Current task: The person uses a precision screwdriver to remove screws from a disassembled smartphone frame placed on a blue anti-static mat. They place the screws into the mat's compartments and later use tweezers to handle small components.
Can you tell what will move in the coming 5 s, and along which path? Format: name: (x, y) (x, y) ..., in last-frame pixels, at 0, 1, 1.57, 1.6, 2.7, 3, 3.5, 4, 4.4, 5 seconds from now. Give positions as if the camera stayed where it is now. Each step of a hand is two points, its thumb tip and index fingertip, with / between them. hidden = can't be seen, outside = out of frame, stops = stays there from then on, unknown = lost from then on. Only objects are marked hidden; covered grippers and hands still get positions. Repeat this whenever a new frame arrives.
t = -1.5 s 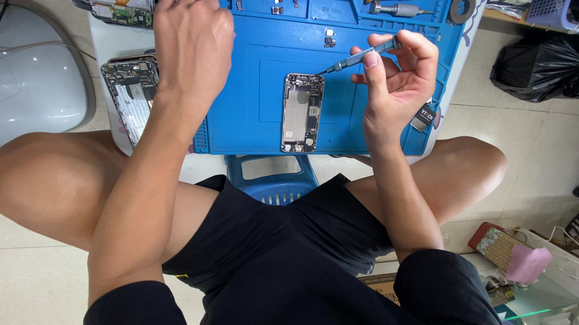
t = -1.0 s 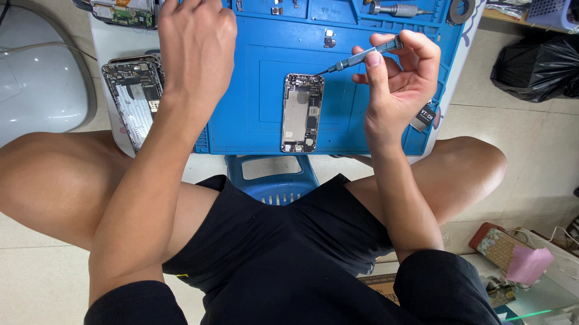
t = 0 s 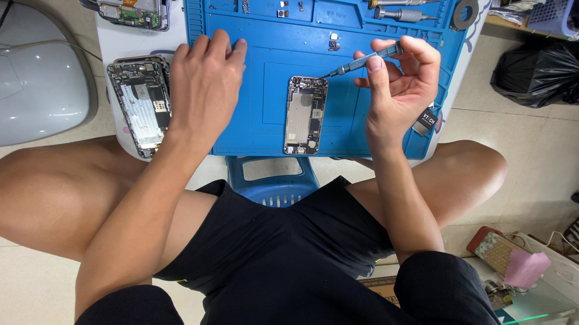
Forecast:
blue-grey precision screwdriver: (361, 62) (364, 63) (364, 64) (365, 63) (374, 72) (372, 71) (369, 72) (367, 72) stops
left hand: (234, 57)/(241, 42) (233, 72)/(246, 32) (241, 52)/(240, 41) (239, 51)/(240, 41) (237, 28)/(238, 36) (230, 24)/(236, 31) (227, 18)/(226, 19) (218, 23)/(225, 32) (234, 29)/(224, 19) (243, 71)/(232, 44)
right hand: (375, 57)/(402, 44) (378, 58)/(403, 44) (377, 59)/(403, 46) (377, 59)/(403, 46) (383, 69)/(411, 56) (379, 70)/(405, 55) (376, 68)/(403, 56) (373, 69)/(399, 57) (375, 67)/(401, 54) (372, 68)/(397, 56)

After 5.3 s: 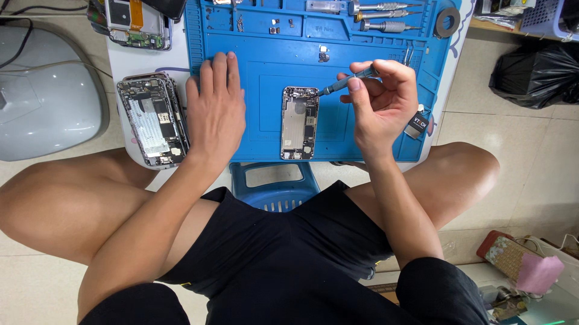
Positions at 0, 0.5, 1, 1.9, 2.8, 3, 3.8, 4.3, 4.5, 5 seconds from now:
blue-grey precision screwdriver: (346, 82) (345, 84) (345, 84) (346, 83) (346, 81) (337, 83) (311, 85) (307, 86) (307, 86) (301, 91)
left hand: (242, 90)/(229, 53) (242, 90)/(231, 51) (244, 88)/(232, 49) (242, 91)/(241, 50) (254, 88)/(252, 75) (296, 116)/(281, 80) (294, 115)/(294, 86) stops
right hand: (353, 78)/(375, 66) (352, 81)/(373, 69) (354, 79)/(375, 67) (353, 78)/(375, 66) (354, 78)/(380, 64) (340, 83)/(358, 70) (312, 87)/(323, 76) (308, 87)/(317, 77) (307, 87)/(317, 77) (305, 92)/(309, 88)

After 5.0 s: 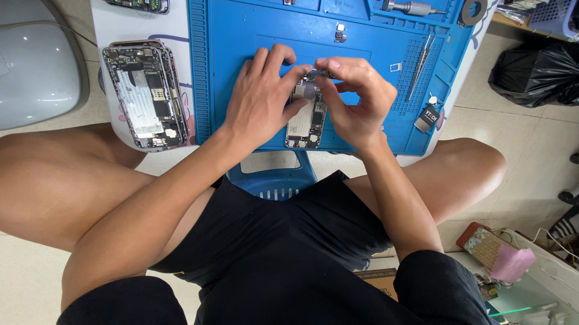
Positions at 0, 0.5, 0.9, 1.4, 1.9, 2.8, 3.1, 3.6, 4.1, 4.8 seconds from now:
blue-grey precision screwdriver: (318, 73) (323, 70) (316, 74) (316, 71) (315, 71) (317, 70) (314, 70) (317, 69) (337, 62) (345, 54)
left hand: (303, 98)/(303, 70) (301, 98)/(306, 67) (300, 97)/(306, 69) (302, 98)/(304, 68) (302, 99)/(302, 68) (304, 98)/(302, 72) (301, 100)/(301, 71) (303, 96)/(304, 67) (304, 100)/(306, 48) (295, 73)/(295, 70)
right hand: (322, 75)/(330, 70) (317, 67)/(332, 65) (310, 73)/(325, 74) (321, 71)/(332, 66) (311, 75)/(324, 67) (324, 71)/(325, 65) (325, 72)/(319, 68) (317, 70)/(324, 68) (343, 65)/(363, 55) (362, 50)/(389, 38)

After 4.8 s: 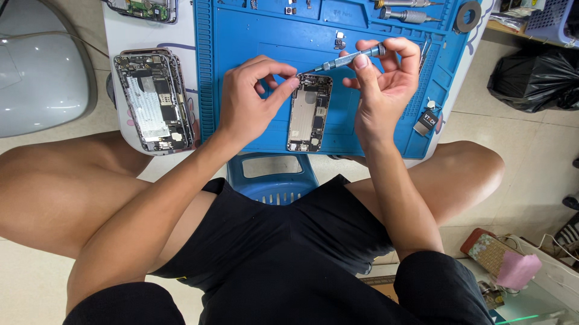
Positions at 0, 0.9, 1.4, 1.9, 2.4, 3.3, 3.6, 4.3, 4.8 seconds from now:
blue-grey precision screwdriver: (344, 60) (345, 60) (344, 61) (355, 58) stops
left hand: (296, 79)/(296, 76) (297, 76)/(296, 82) (297, 71)/(296, 78) (252, 29)/(251, 33) (251, 25)/(252, 29) (252, 39)/(248, 21) (254, 35)/(241, 3) (251, 38)/(239, 14) (248, 42)/(244, 19)
right hand: (360, 57)/(386, 45) (359, 57)/(386, 47) (359, 57)/(386, 48) (373, 54)/(399, 46) (373, 56)/(401, 48) stops

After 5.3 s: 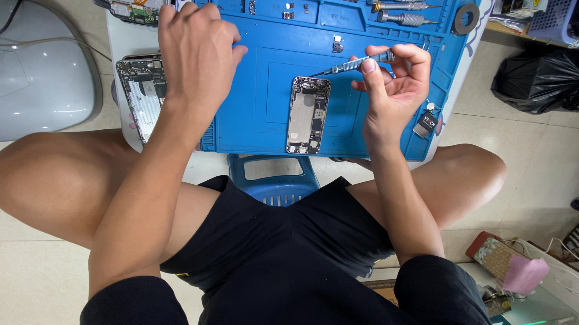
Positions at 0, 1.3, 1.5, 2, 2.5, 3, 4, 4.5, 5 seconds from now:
left hand: (247, 46)/(231, 32) (251, 63)/(247, 33) (250, 62)/(247, 41) (250, 62)/(255, 34) (249, 41)/(240, 46) (229, 42)/(239, 55) (233, 43)/(245, 55) (233, 43)/(242, 53) (230, 43)/(238, 60)

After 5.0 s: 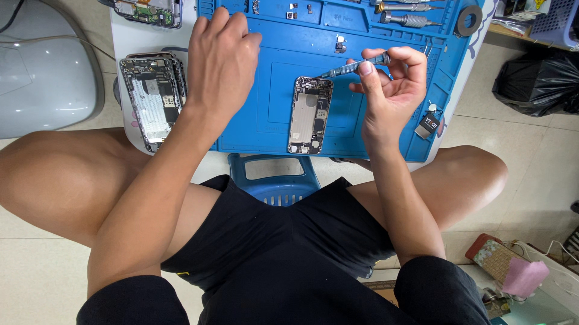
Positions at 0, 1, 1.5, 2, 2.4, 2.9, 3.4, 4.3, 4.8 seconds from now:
blue-grey precision screwdriver: (350, 68) (374, 78) (361, 89) (346, 123) (342, 128) (339, 130) (334, 134) (327, 120) (327, 117)
left hand: (234, 42)/(241, 60) (303, 88)/(296, 78) (302, 95)/(299, 83) (304, 96)/(300, 80) stops
right hand: (366, 64)/(390, 56) (399, 56)/(412, 46) (375, 61)/(384, 50) (325, 83)/(314, 89) (319, 85)/(306, 85) (317, 88)/(305, 84) (312, 94)/(301, 86) (306, 97)/(301, 88) (305, 95)/(303, 82)

